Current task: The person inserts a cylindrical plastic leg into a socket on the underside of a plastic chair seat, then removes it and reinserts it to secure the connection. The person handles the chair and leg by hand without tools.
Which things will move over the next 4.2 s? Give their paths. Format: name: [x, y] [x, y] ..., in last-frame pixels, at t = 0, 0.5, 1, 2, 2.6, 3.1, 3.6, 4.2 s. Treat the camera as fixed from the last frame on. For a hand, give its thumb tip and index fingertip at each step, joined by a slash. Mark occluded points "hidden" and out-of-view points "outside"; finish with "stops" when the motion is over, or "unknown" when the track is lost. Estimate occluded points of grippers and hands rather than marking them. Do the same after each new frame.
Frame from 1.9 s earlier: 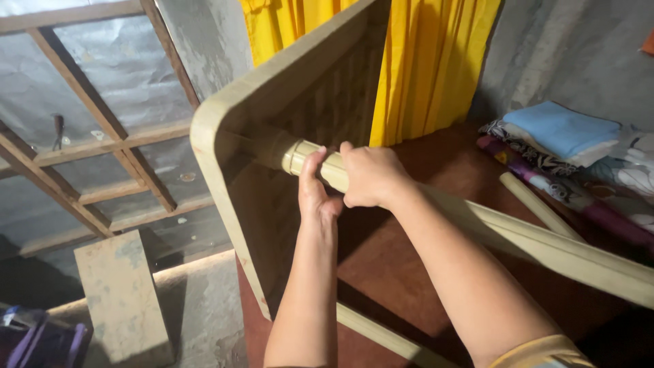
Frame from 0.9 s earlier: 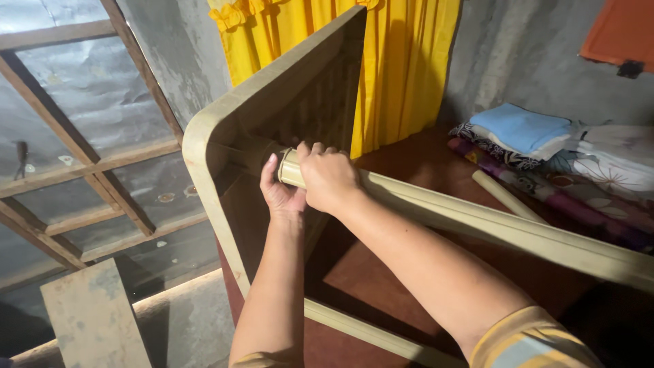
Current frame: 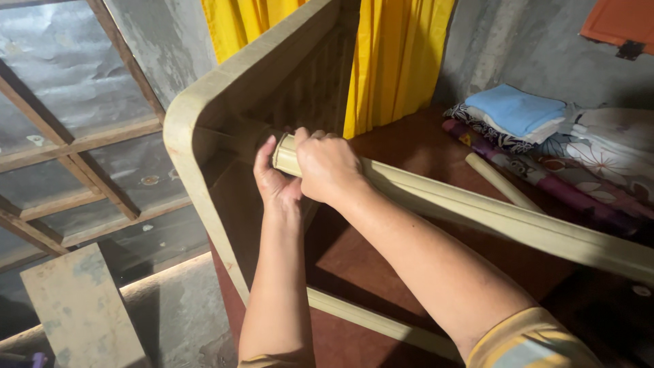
beige plastic seat/tabletop with attached legs: [266, 123] [266, 123] [284, 119] [287, 121] [287, 121] [285, 135] [287, 137] [337, 139]
beige plastic leg: [465, 206] [468, 207] [481, 208] [468, 207] [468, 189] [434, 161] [429, 163] [476, 192]
left hand: [272, 140]/[282, 133] [273, 132]/[282, 135] [274, 131]/[290, 129] [288, 133]/[292, 133] [255, 118]/[163, 109] [229, 140]/[202, 121] [231, 147]/[201, 123] [251, 105]/[219, 63]
right hand: [310, 178]/[308, 144] [311, 187]/[308, 147] [344, 172]/[332, 143] [330, 182]/[325, 145] [334, 156]/[319, 116] [335, 143]/[321, 117] [334, 162]/[322, 126] [329, 159]/[326, 124]

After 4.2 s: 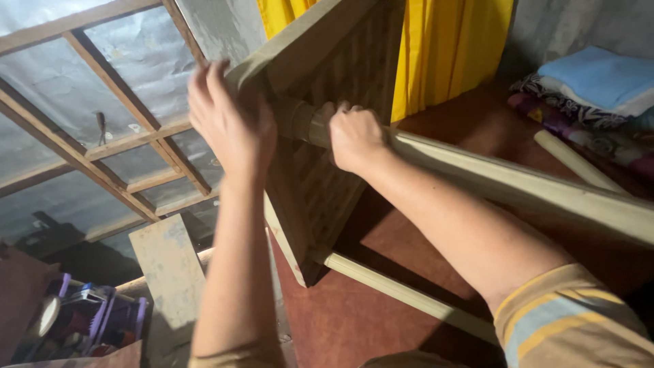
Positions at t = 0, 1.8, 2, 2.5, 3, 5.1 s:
beige plastic seat/tabletop with attached legs: [322, 128] hidden [302, 143] [329, 123] [335, 98] [329, 132]
beige plastic leg: [496, 179] [518, 177] [476, 180] stops
right hand: [342, 146]/[337, 112] [330, 148]/[325, 113] [335, 198]/[322, 169] [414, 258]/[430, 231] [358, 229]/[357, 185] [345, 38]/[351, 37]

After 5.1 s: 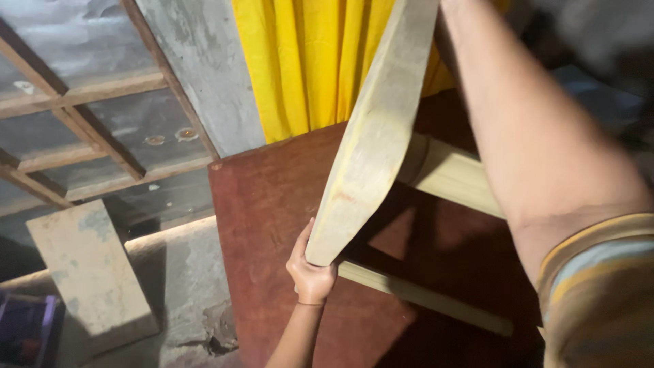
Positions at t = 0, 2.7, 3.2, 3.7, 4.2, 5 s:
beige plastic seat/tabletop with attached legs: [373, 133] [361, 161] [338, 147] [313, 122] [335, 126] [317, 153]
left hand: [333, 243]/[312, 219] [315, 239]/[354, 231] [321, 322]/[350, 280] [298, 316]/[273, 270] [306, 309]/[290, 277] [306, 226]/[180, 171]
right hand: outside [366, 1]/outside [311, 133]/[347, 98] [259, 206]/[288, 178] [285, 178]/[306, 166] [242, 265]/[250, 213]

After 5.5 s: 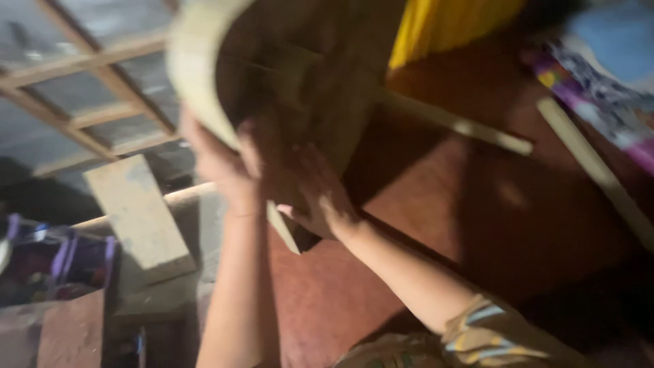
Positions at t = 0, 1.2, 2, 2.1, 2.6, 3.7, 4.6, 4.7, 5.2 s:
beige plastic seat/tabletop with attached legs: [291, 87] [302, 140] [302, 140] [302, 140] [302, 140] [302, 140] [298, 90] [305, 87] [297, 95]
beige plastic leg: [598, 172] [598, 172] [603, 189] [581, 187] [543, 157] [417, 142] [409, 175] [407, 179] [422, 175]
left hand: [244, 119]/[188, 106] [513, 220]/[515, 180] [545, 223]/[537, 191] [543, 219]/[531, 187] [505, 181]/[478, 149] [451, 150]/[412, 143] [218, 175]/[201, 156] [218, 170]/[201, 150] [234, 172]/[208, 156]
right hand: [286, 210]/[288, 163] [483, 180]/[500, 161] [595, 206]/[613, 206] [584, 220]/[598, 221] [533, 239]/[544, 235] [446, 155]/[424, 154] [422, 201]/[424, 148] [420, 203]/[420, 148] [423, 197]/[418, 133]

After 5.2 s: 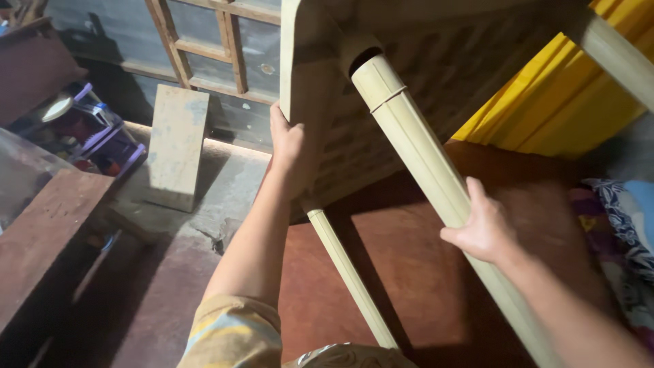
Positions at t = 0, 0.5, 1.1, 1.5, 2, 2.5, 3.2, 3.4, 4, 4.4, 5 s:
beige plastic seat/tabletop with attached legs: [393, 87] [380, 70] [383, 73] [398, 75] [398, 75] [398, 75] [398, 75] [398, 75] [405, 84] [400, 71] [401, 60]
beige plastic leg: [455, 210] [484, 179] [487, 199] [484, 195] [498, 205] [509, 209] [481, 166] [485, 175] [504, 166] [519, 160] [524, 161]
left hand: [298, 125]/[287, 99] [318, 135]/[297, 103] [328, 139]/[304, 104] [421, 177]/[420, 146] [458, 172]/[466, 166] [415, 162]/[416, 133] [426, 114]/[448, 94] [424, 111]/[446, 90] [354, 103]/[329, 80] [349, 116]/[332, 93] [452, 105]/[478, 78]
right hand: [444, 229]/[469, 175] [486, 214]/[505, 158] [478, 220]/[502, 171] [457, 217]/[479, 161] [428, 224]/[436, 185] [451, 152]/[466, 110] [456, 151]/[465, 108] [447, 157]/[466, 111] [448, 152]/[462, 106] [470, 158]/[480, 96] [466, 146]/[481, 99]

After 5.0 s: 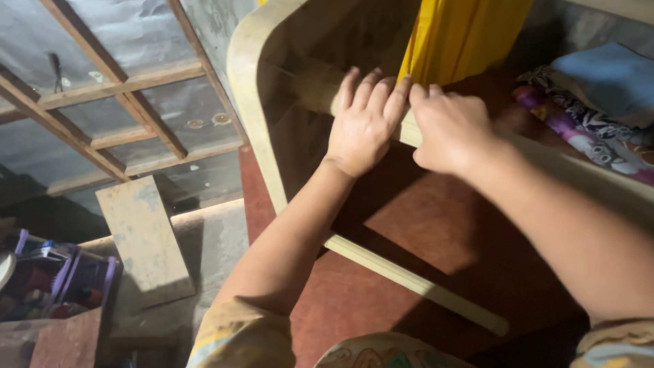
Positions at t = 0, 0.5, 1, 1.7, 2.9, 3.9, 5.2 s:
beige plastic leg: [501, 153] [501, 153] [485, 165] [505, 166] [500, 169] [506, 168] [519, 182]
left hand: [391, 112]/[405, 75] [389, 113]/[399, 89] [379, 124]/[395, 93] [387, 120]/[394, 94] [388, 123]/[398, 93] [379, 123]/[392, 95] [383, 133]/[389, 90]
right hand: [426, 146]/[418, 92] [431, 130]/[422, 100] [423, 159]/[427, 110] [422, 139]/[414, 113] [413, 163]/[415, 111] [417, 151]/[414, 117] [380, 184]/[390, 137]

